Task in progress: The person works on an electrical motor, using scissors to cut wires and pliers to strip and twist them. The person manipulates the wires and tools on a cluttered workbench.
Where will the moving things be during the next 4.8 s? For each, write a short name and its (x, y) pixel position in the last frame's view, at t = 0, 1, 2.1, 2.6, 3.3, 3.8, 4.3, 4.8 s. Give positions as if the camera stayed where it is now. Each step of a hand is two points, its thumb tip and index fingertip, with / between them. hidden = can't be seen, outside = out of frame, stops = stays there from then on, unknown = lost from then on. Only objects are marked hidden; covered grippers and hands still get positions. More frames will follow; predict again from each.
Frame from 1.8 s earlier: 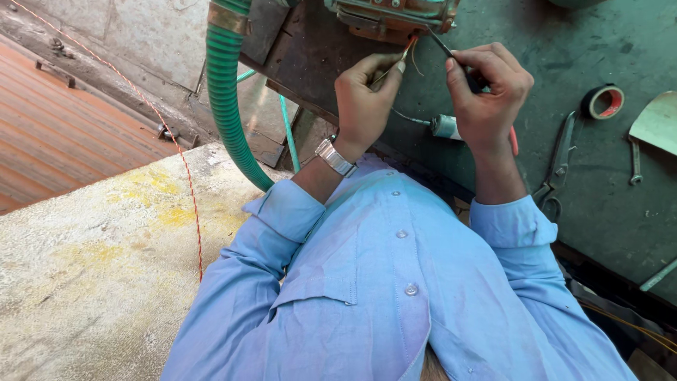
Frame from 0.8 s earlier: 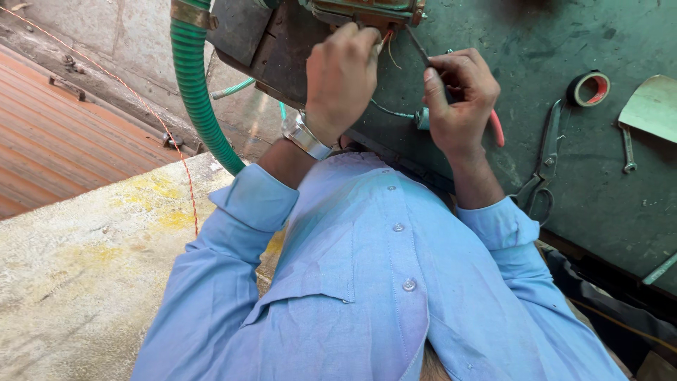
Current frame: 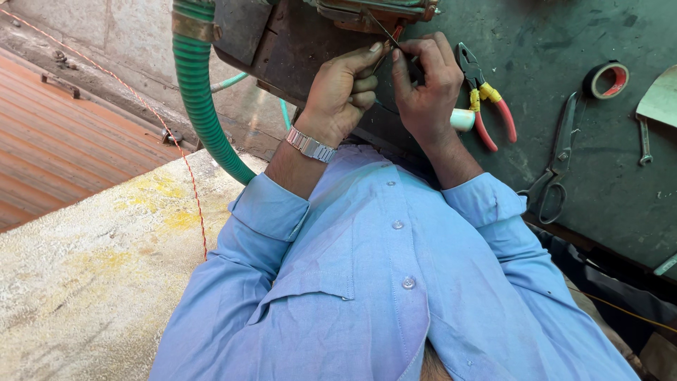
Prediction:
thin dark metal blade: (395, 42) (396, 36) (414, 42) (406, 35) (402, 37) (399, 40) (399, 39) (406, 32)
bunch of thin red and yellow motor wires: (390, 43) (393, 37) (401, 37) stops
left hand: (375, 45)/(381, 50) (376, 46)/(388, 52) (394, 33)/(399, 41) (385, 37)/(394, 44) (386, 43)/(395, 47) (382, 42)/(392, 47) (387, 44)/(394, 44) (393, 40)/(391, 36)
right hand: (397, 53)/(404, 51) (401, 48)/(408, 51) (413, 56)/(418, 51) (408, 49)/(411, 44) (410, 45)/(412, 45) (408, 47)/(412, 46) (411, 46)/(414, 46) (411, 42)/(418, 41)

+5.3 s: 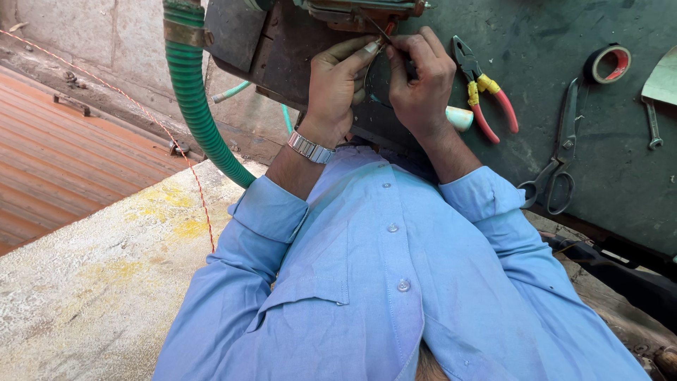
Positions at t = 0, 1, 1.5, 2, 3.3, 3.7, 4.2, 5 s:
thin dark metal blade: (387, 38) (386, 40) (386, 36) (384, 42) (386, 39) (385, 43) (413, 28) (393, 58)
right hand: (393, 47)/(394, 46) (390, 49)/(394, 52) (393, 44)/(398, 47) (392, 48)/(396, 50) (392, 52)/(397, 53) (391, 52)/(397, 55) (408, 44)/(413, 43) (395, 49)/(390, 37)

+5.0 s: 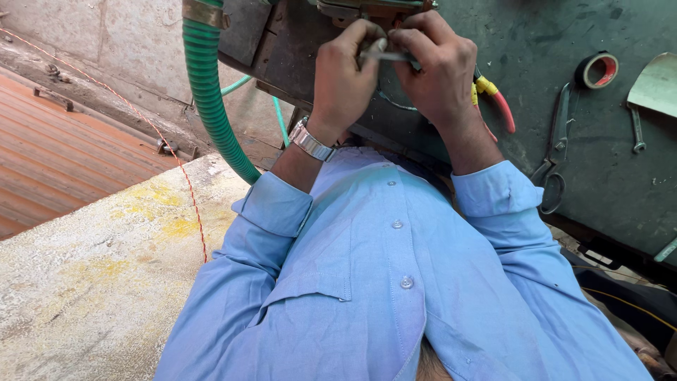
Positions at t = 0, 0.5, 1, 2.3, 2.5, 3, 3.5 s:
thin dark metal blade: (396, 57) (408, 49) (505, 27) (501, 66) (501, 66) (501, 66) hidden
large dark metal scissors: (556, 149) (556, 149) (556, 149) (543, 150) (554, 158) (582, 128) (466, 91)
bunch of thin red and yellow motor wires: (385, 36) (391, 37) (392, 33) (392, 38) (397, 33) (399, 42) (379, 45)
left hand: (382, 43)/(381, 39) (389, 51)/(388, 47) (386, 47)/(390, 42) (389, 37)/(394, 29) (386, 39)/(400, 24) (386, 47)/(399, 33) (374, 54)/(368, 34)
right hand: (398, 48)/(394, 36) (398, 48)/(403, 51) (500, 46)/(492, 36) (510, 194)/(534, 190) (522, 194)/(529, 193) (500, 170)/(503, 163) (430, 145)/(470, 112)

